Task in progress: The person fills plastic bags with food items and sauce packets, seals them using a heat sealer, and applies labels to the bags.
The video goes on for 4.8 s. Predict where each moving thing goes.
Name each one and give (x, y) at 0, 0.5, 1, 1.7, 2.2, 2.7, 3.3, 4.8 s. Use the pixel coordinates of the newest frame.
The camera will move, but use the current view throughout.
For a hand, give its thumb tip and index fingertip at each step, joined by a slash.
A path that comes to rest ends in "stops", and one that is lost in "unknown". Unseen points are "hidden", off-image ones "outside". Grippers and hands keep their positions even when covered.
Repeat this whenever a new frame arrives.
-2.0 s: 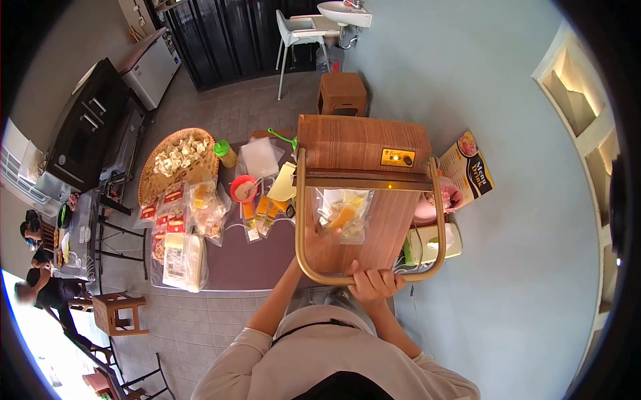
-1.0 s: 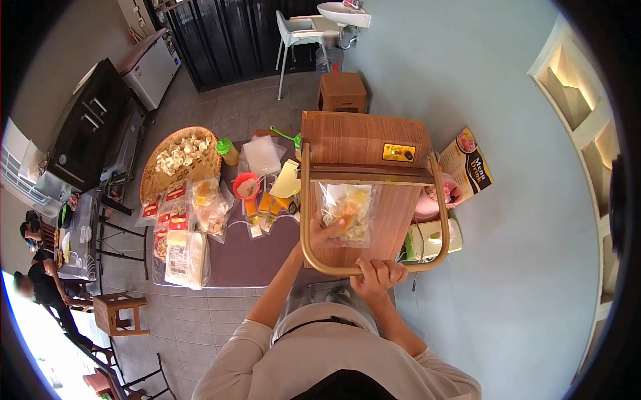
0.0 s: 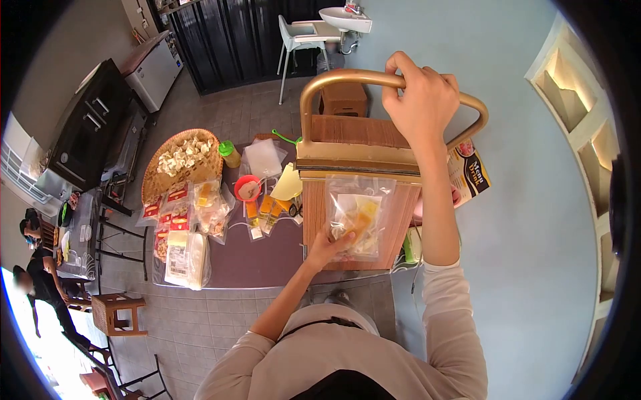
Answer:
heat sealer with gold handle: (399, 81) (401, 93) (400, 102) (397, 171) (386, 241) (374, 268) (372, 270) hidden
left hand: (353, 233)/(347, 221) (344, 218)/(341, 212) (343, 221)/(340, 215) stops
right hand: (398, 81)/(397, 78) (402, 91)/(401, 89) (403, 101)/(402, 97) (403, 169)/(403, 162) (387, 234)/(384, 224) (369, 269)/(366, 261) (362, 254)/(370, 269) unknown

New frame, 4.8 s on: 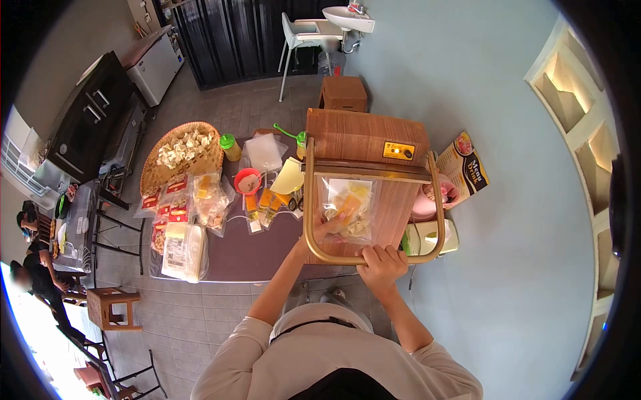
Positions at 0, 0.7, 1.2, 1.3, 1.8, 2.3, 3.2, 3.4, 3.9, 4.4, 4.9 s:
heat sealer with gold handle: hidden (383, 248) (402, 98) (403, 98) (407, 100) (407, 101) (407, 100) (408, 98) (405, 96) (403, 95) (405, 117)
filled snack bag with red label: (347, 208) (348, 207) (351, 206) (352, 207) (355, 207) (356, 209) (363, 211) (364, 210) (377, 201) (382, 201) (352, 227)
left hand: (343, 215)/(340, 209) (344, 215)/(341, 209) (348, 214)/(346, 214) (349, 213)/(347, 213) (353, 212)/(344, 201) (351, 224)/(348, 213) (366, 225)/(354, 222) (367, 228)/(353, 219) (378, 235)/(369, 205) (382, 237)/(378, 203) (344, 247)/(341, 229)

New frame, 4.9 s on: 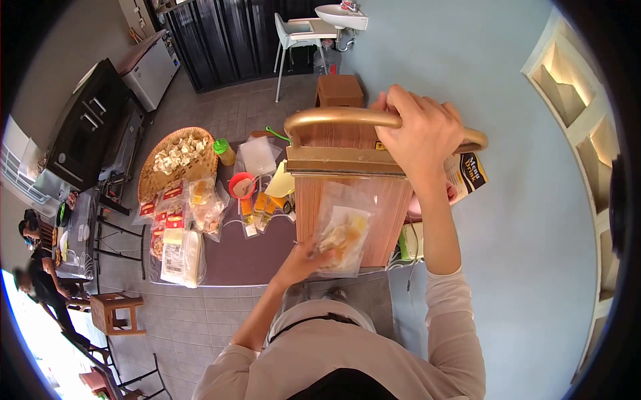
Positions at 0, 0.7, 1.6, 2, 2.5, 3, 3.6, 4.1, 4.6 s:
heat sealer with gold handle: (387, 119) (360, 264) stops
filled snack bag with red label: (343, 232) (258, 252) (229, 275) (241, 295) (225, 291) (162, 248) (137, 214) (136, 210) (134, 202)
left hand: (334, 253)/(331, 234) (245, 273)/(246, 258) (228, 289)/(232, 275) (236, 301)/(242, 292) (221, 301)/(229, 297) (141, 247)/(158, 246) (142, 234)/(153, 227) (139, 219)/(147, 214) (141, 208)/(144, 208)
right hand: (388, 103)/(396, 114) (360, 250)/(365, 261) (282, 254)/(268, 258) (256, 293)/(265, 277) (240, 298)/(243, 287) (171, 257)/(177, 253) (150, 237)/(152, 223) (155, 224)/(165, 217) (156, 214)/(161, 203)

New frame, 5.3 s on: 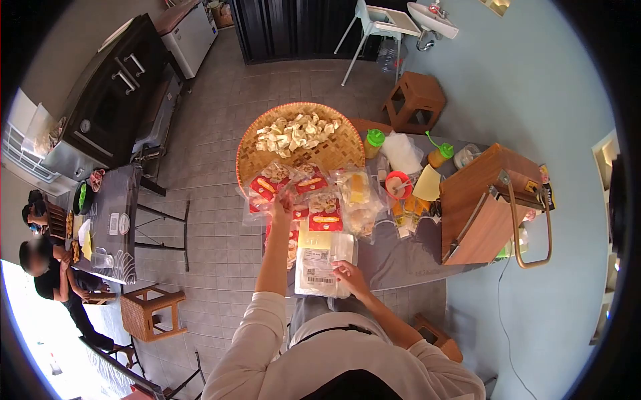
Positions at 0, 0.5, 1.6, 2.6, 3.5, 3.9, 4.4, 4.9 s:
left hand: (274, 192)/(280, 191) (271, 192)/(277, 189) (264, 275)/(259, 270) (308, 260)/(297, 249) (350, 263)/(341, 255) (350, 264)/(344, 263) (351, 265)/(344, 263) unknown
right hand: (334, 272)/(333, 264) (347, 267)/(347, 259) (349, 260)/(355, 253) (350, 262)/(355, 258) stops

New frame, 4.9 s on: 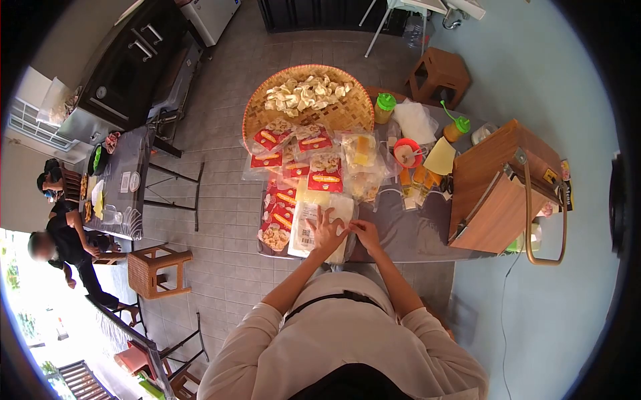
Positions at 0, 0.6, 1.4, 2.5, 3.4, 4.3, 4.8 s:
empty clear plastic bag: hidden hidden (358, 221) (367, 219) (408, 207) (389, 230) (397, 226)
right hand: (350, 225)/(349, 223) (347, 222)/(344, 223) (362, 218)/(358, 221) (389, 218)/(384, 217) (446, 202)/(439, 201) (388, 237)/(395, 220) (398, 210)/(402, 197)

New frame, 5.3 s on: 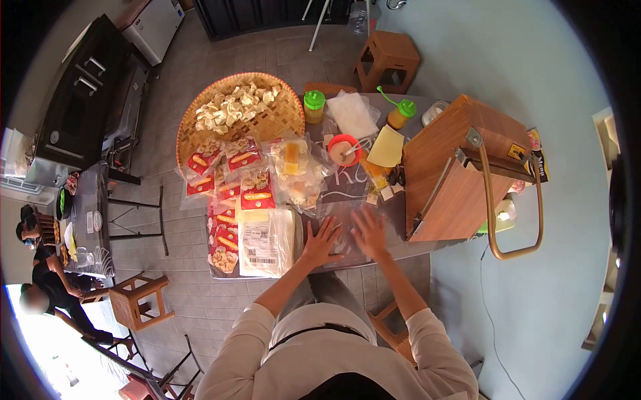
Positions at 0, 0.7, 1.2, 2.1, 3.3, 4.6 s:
empty clear plastic bag: (347, 232) (332, 242) stops
red sticker label with yellow backing: (225, 254) (226, 256) (226, 255) (372, 224) (375, 219) (368, 220)
left hand: (343, 257)/(340, 227) (232, 259)/(206, 246) (224, 256)/(218, 245) (358, 229)/(367, 212) (358, 226)/(368, 212) (358, 234)/(361, 213)
right hand: (357, 226)/(359, 209) (346, 249)/(357, 233) (338, 255)/(347, 240) (367, 243)/(363, 234) (369, 238)/(366, 232) (362, 245)/(366, 237)

